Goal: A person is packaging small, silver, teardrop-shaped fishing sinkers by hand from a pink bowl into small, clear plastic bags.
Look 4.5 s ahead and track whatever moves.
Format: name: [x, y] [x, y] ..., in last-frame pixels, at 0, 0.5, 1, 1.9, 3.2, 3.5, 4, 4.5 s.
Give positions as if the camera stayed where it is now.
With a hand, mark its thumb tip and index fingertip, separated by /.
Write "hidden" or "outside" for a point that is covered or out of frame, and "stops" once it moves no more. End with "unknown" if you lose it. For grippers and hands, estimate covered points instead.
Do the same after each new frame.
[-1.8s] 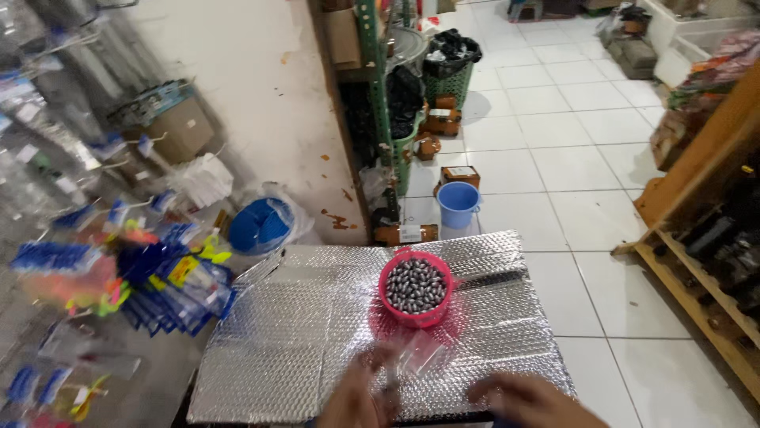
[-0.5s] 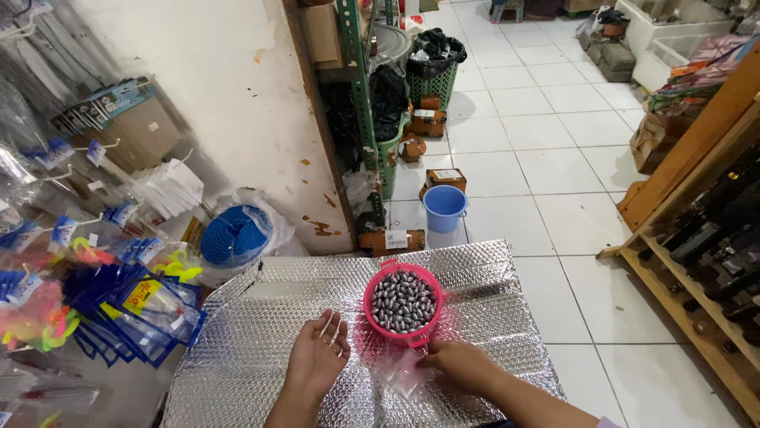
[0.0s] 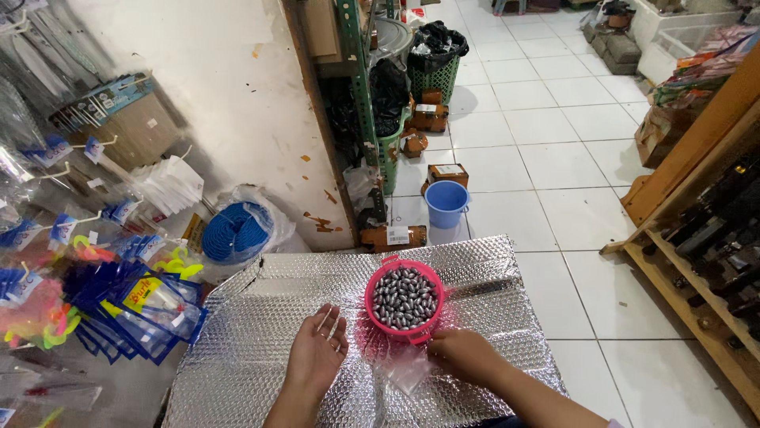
small clear plastic bag: [412, 360] [414, 335] [405, 335] [411, 350] [410, 326] [412, 332] [372, 330] [368, 323]
left hand: [323, 316]/[329, 306] [411, 345]/[401, 306] [410, 347]/[397, 319] [413, 357]/[409, 328] [403, 329]/[400, 322] [403, 339]/[418, 334] [364, 328]/[384, 323] [368, 327]/[374, 309]
right hand: [429, 360]/[430, 359] [430, 324]/[414, 324] [409, 356]/[410, 337] [425, 358]/[425, 357] [421, 337]/[422, 349] [414, 345]/[419, 357] [430, 328]/[428, 324] [422, 310]/[416, 300]

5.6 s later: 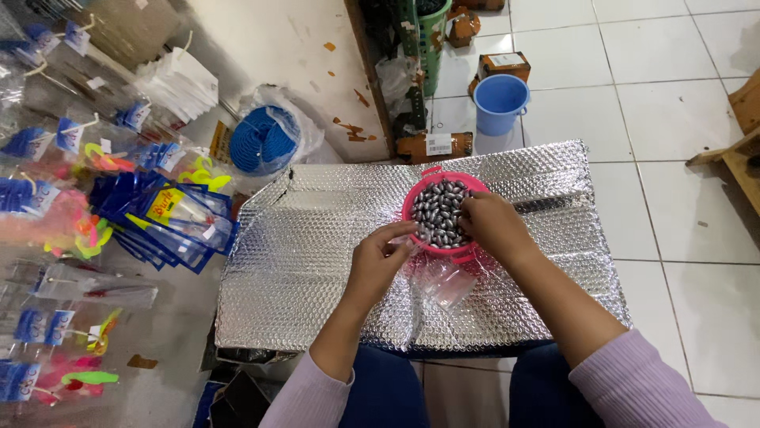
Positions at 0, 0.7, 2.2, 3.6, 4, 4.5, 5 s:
small clear plastic bag: [406, 247] [420, 253] [419, 254] [417, 259] [421, 255] [425, 246] [420, 232]
left hand: [410, 244]/[418, 227] [441, 265]/[437, 239] [426, 256]/[430, 238] [423, 260]/[427, 239] [425, 261]/[428, 235] [426, 247]/[422, 223] [418, 234]/[413, 204]
right hand: [464, 223]/[467, 217] [428, 254]/[428, 240] [433, 233]/[433, 227] [456, 230]/[457, 223] [440, 234]/[443, 224] [426, 255]/[422, 215] [422, 259]/[418, 251]

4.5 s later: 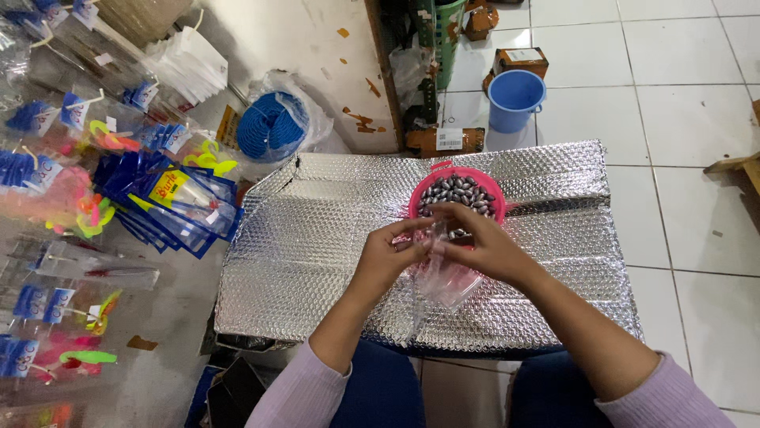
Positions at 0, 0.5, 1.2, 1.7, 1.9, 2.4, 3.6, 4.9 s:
small clear plastic bag: [432, 244] [428, 229] [423, 240] [409, 245] [413, 247] [417, 250] [425, 253] [424, 255]
left hand: [434, 245]/[431, 219] [427, 230]/[422, 200] [412, 225]/[410, 198] [410, 235]/[412, 211] [412, 244]/[415, 215] [414, 247]/[422, 217] [421, 249]/[428, 220] [425, 246]/[430, 222]
right hand: [433, 252]/[430, 212] [429, 256]/[425, 248] [424, 264]/[415, 258] [473, 222]/[472, 209] [468, 229]/[468, 216] [473, 226]/[472, 219] [457, 234]/[460, 226] [458, 234]/[461, 228]

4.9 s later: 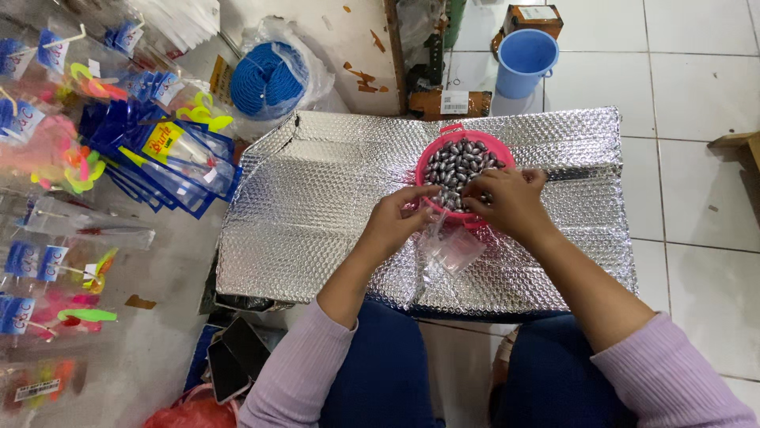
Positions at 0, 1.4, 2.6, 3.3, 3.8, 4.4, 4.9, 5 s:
small clear plastic bag: [431, 221] [433, 221] [433, 222] [435, 222] [438, 220] [438, 219] [447, 225] [444, 224]
left hand: [432, 212]/[439, 187] [433, 209]/[441, 187] [432, 206]/[443, 186] [432, 205]/[441, 183] [433, 203]/[441, 178] [436, 207]/[433, 162] [458, 256]/[462, 197] [465, 248]/[461, 177]
right hand: [465, 201]/[468, 195] [474, 193]/[466, 186] [452, 197]/[456, 187] [450, 202]/[454, 196] [449, 215]/[454, 172] [445, 222]/[432, 205] [456, 212]/[439, 208] [451, 216]/[438, 216]

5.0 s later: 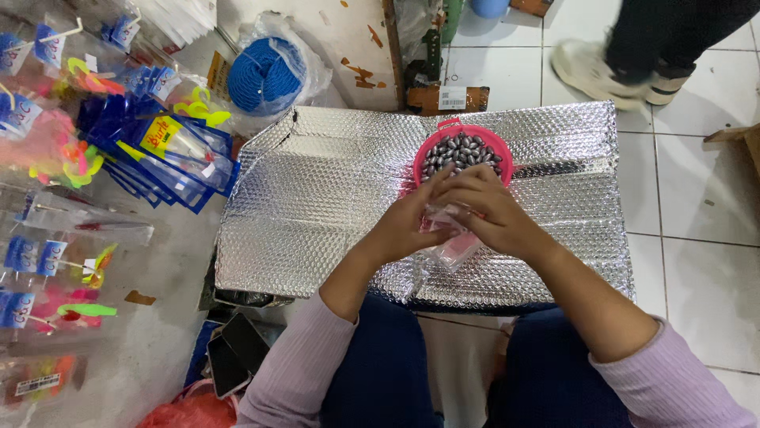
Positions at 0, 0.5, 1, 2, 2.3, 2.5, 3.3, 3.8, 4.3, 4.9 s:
pink bowl of silver sinkers: [463, 168] [463, 168] [463, 168] [464, 169] [464, 171] [466, 171] [483, 177] stops
small clear plastic bag: [441, 218] [422, 206] [355, 213] [403, 208] [409, 206] [412, 209] [416, 209] [390, 210] [395, 224] [403, 228]
left hand: [462, 240]/[458, 171] [414, 205]/[419, 200] [335, 202]/[344, 204] [403, 192]/[407, 189] [396, 187]/[403, 184] [399, 192]/[402, 191] [395, 193]/[402, 188] [369, 202]/[385, 192] [373, 204]/[375, 197] [384, 200]/[359, 161]
right hand: [448, 209]/[435, 210] [445, 216]/[435, 181] [459, 194]/[449, 179] [492, 177]/[498, 187] [491, 180]/[497, 183] [491, 182]/[499, 186] [519, 186]/[520, 190] [524, 184]/[523, 186] [501, 176]/[516, 153] [443, 246]/[433, 244]

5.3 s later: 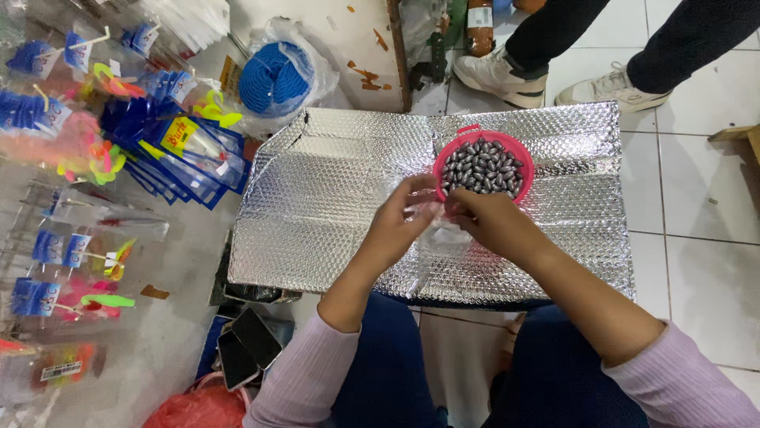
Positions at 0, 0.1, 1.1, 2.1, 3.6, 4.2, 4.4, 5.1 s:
small clear plastic bag: [436, 218] [441, 228] [452, 213] [455, 209] [450, 226] [453, 232] [453, 234] [444, 231]
left hand: [437, 211]/[433, 176] [444, 241]/[447, 198] [417, 186]/[421, 183] [458, 207]/[448, 205] [438, 237]/[449, 237] [457, 241]/[456, 238] [452, 238]/[459, 231] [458, 236]/[458, 220]
right hand: [456, 224]/[449, 207] [455, 218]/[446, 202] [480, 211]/[482, 190] [470, 199]/[479, 196] [491, 190]/[489, 178] [493, 189]/[496, 184] [495, 190]/[495, 184] [450, 229]/[452, 220]

